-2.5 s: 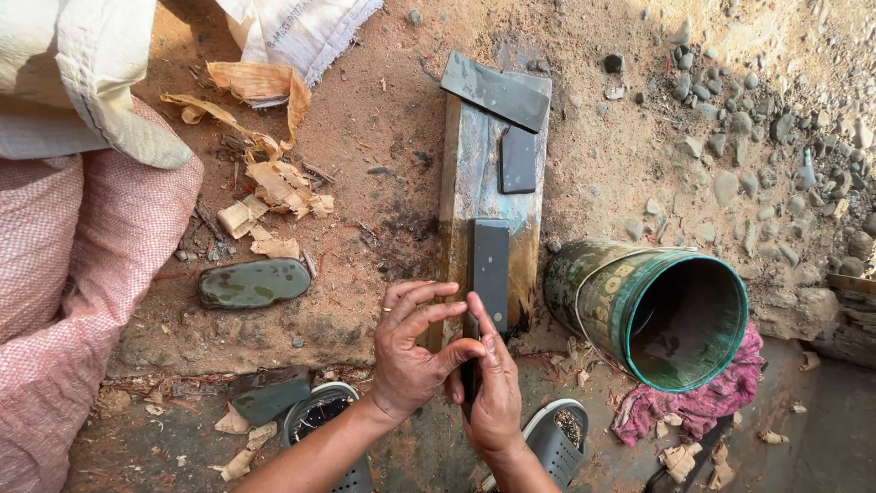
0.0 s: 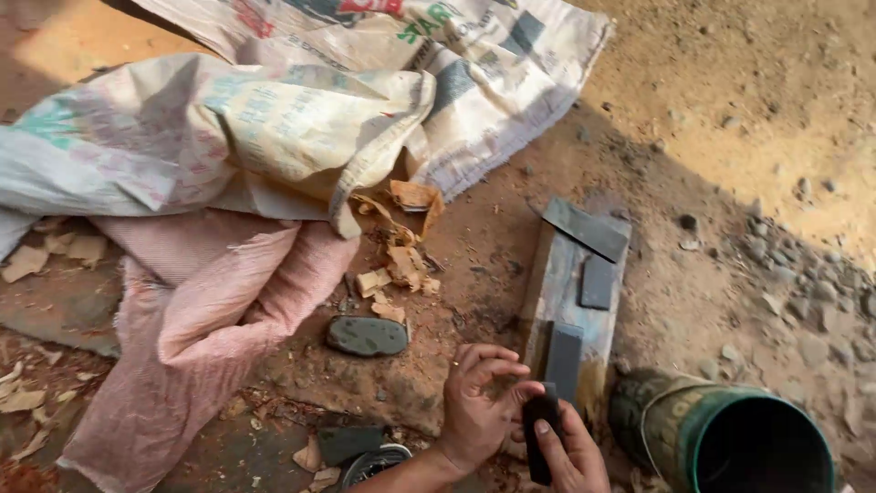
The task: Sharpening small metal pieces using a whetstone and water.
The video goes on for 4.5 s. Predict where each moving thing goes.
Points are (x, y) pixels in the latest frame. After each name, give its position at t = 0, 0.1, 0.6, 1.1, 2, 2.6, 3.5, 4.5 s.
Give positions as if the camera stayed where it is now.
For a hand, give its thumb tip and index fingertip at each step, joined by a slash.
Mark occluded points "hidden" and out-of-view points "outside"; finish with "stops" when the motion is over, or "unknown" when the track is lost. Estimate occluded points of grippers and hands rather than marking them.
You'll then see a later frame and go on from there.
small flat metal blade: (542, 430) (550, 421) (572, 413) (575, 403) (578, 388) (583, 364) (572, 382) (586, 357)
left hand: (545, 399)/(530, 381) (533, 388)/(517, 363) (551, 437)/(558, 322) (558, 422)/(559, 314) (560, 426)/(557, 312) (561, 432)/(552, 310) (559, 429)/(550, 310) (568, 428)/(552, 309)
right hand: (561, 422)/(556, 400) (550, 418)/(556, 392) (555, 416)/(583, 379) (560, 403)/(583, 383) (566, 382)/(587, 367) (570, 370)/(592, 354) (560, 373)/(580, 358) (575, 367)/(597, 351)

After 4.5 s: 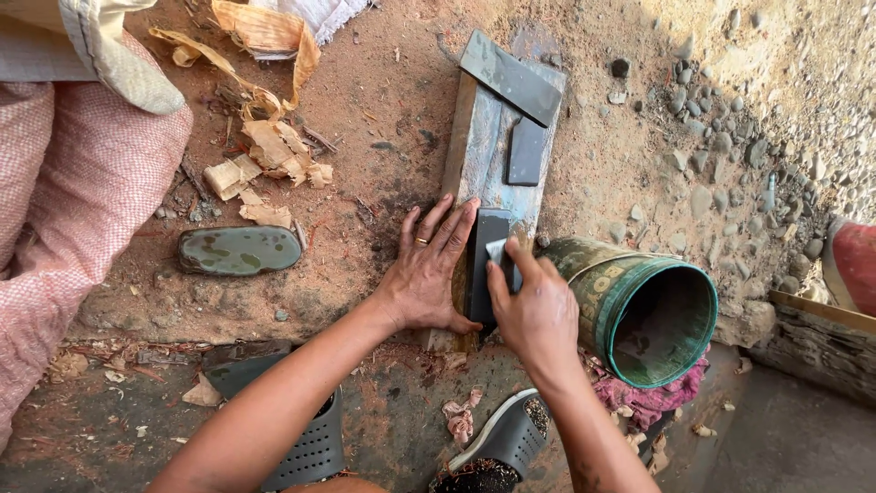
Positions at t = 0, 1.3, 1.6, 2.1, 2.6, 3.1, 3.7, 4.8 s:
small flat metal blade: (502, 262) (492, 308) (493, 304) (493, 301) (493, 245) (497, 268) (504, 273) (494, 279)
right hand: (491, 276)/(514, 252) (482, 299)/(501, 274) (484, 299)/(503, 273) (482, 293)/(503, 270) (482, 261)/(504, 239) (488, 279)/(508, 254) (494, 281)/(510, 251) (483, 274)/(502, 253)

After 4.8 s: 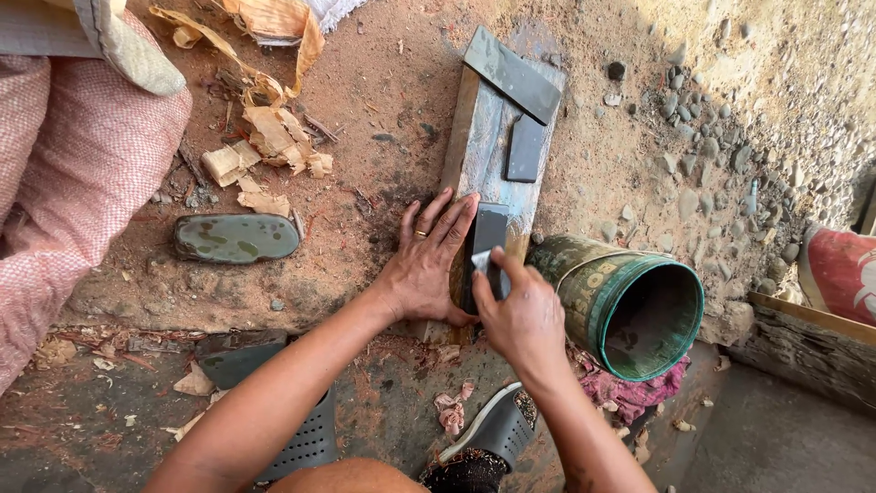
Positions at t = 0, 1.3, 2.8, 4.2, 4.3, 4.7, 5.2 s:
small flat metal blade: (490, 271) (500, 236) (491, 289) (499, 261) (490, 297) (488, 314) (492, 267)
right hand: (479, 267)/(498, 246) (485, 255)/(506, 235) (480, 287)/(500, 265) (487, 266)/(506, 244) (484, 286)/(502, 264) (478, 305)/(497, 280) (480, 281)/(500, 257)

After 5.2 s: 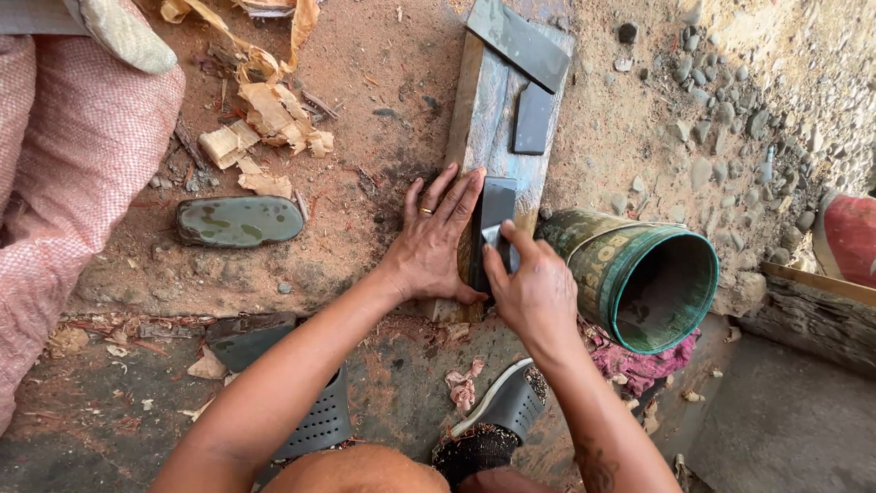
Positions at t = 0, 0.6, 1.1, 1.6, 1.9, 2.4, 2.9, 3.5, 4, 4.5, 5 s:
small flat metal blade: (500, 245) (497, 268) (516, 229) (497, 289) (504, 258) (499, 266) (512, 222) (516, 267) (519, 305) (551, 133) (649, 293)
long blue-gray rectangular whetstone: (494, 219) (494, 219) (494, 219) (494, 219) (494, 219) (494, 219) (494, 219) (494, 219) (494, 219) (491, 196) (511, 127)
small dark whetstone with angled corner: (532, 119) (532, 119) (532, 119) (532, 119) (532, 119) (532, 119) (532, 119) (532, 119) (532, 119) (529, 125) (636, 291)
left hand: (481, 306)/(473, 176) (480, 302)/(472, 174) (481, 307)/(478, 175) (480, 304)/(478, 174) (480, 308)/(478, 174) (477, 303)/(476, 173) (477, 309)/(475, 176) (478, 310)/(463, 191) (486, 308)/(508, 189) (463, 264)/(519, 131) (477, 225)/(508, 80)
right hand: (487, 260)/(508, 236) (489, 264)/(508, 241) (501, 249)/(519, 229) (492, 279)/(510, 253) (495, 264)/(512, 232) (491, 260)/(508, 233) (498, 241)/(515, 217) (515, 249)/(535, 200) (542, 290)/(527, 246) (517, 141)/(578, 127) (633, 296)/(657, 289)

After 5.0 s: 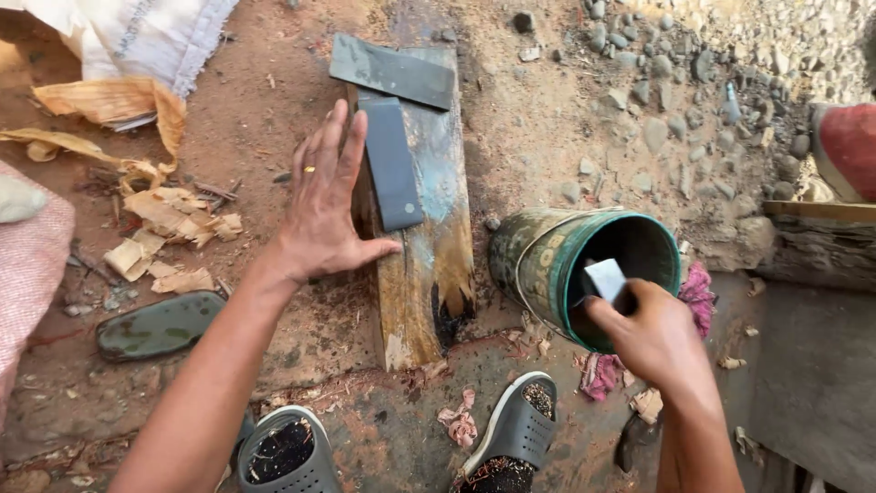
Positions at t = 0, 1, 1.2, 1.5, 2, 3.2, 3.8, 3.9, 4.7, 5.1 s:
small flat metal blade: (609, 283) (447, 322) (442, 337) (439, 348) (439, 345) (433, 339) (434, 320) (432, 354) (439, 323) (442, 312)
long blue-gray rectangular whetstone: (391, 163) (366, 176) stops
small dark whetstone with angled corner: (594, 285) (420, 310) stops
oval green spotted stone: (160, 326) (160, 326) (160, 326) (160, 326) (160, 326) (160, 326) (160, 326) (160, 326) (183, 322) (424, 213)
left hand: (402, 261)/(362, 124) (411, 364)/(383, 276) (415, 367)/(400, 275) (419, 356)/(408, 271) (420, 353)/(411, 276) (423, 363)/(411, 283) (423, 358)/(410, 280) (423, 354)/(410, 278) (197, 360)/(163, 298) (388, 238)/(405, 180)
right hand: (590, 291)/(620, 275) (418, 336)/(453, 297) (427, 344)/(451, 301) (427, 355)/(445, 315) (428, 347)/(447, 310) (425, 344)/(451, 309) (423, 338)/(444, 303) (424, 347)/(445, 312) (428, 349)/(449, 312) (430, 337)/(450, 303)

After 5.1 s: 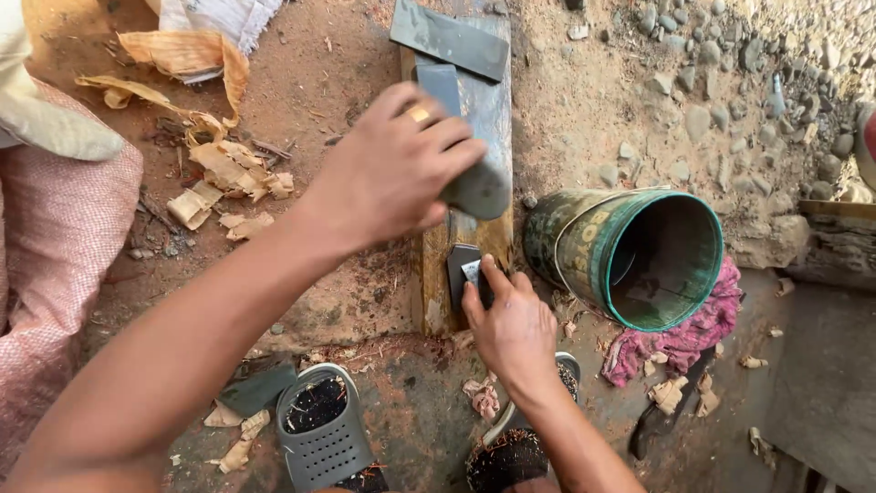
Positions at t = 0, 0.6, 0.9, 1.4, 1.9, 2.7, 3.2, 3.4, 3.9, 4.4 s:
small flat metal blade: (478, 281) (471, 289) (468, 281) (464, 329) (469, 294) (465, 307) (468, 294) (466, 324) (464, 286) (462, 317)
oval green spotted stone: (472, 178) (491, 130) stops
wedge-shaped gray-green stone: (256, 390) (256, 390) (259, 386) (297, 350) (465, 154) (439, 142) stops
left hand: (435, 201)/(457, 144) (369, 270)/(365, 250) (261, 392)/(248, 358) (312, 360)/(294, 302) (436, 190)/(498, 153) (456, 327)/(441, 251) (448, 325)/(449, 253) (445, 322)/(447, 251) stops
right hand: (465, 303)/(484, 272) (465, 311)/(481, 278) (458, 307)/(476, 274) (459, 324)/(477, 287) (462, 317)/(479, 282) (456, 312)/(474, 279) (458, 312)/(477, 281) (457, 317)/(475, 285) (457, 306)/(478, 274) (453, 308)/(472, 275)

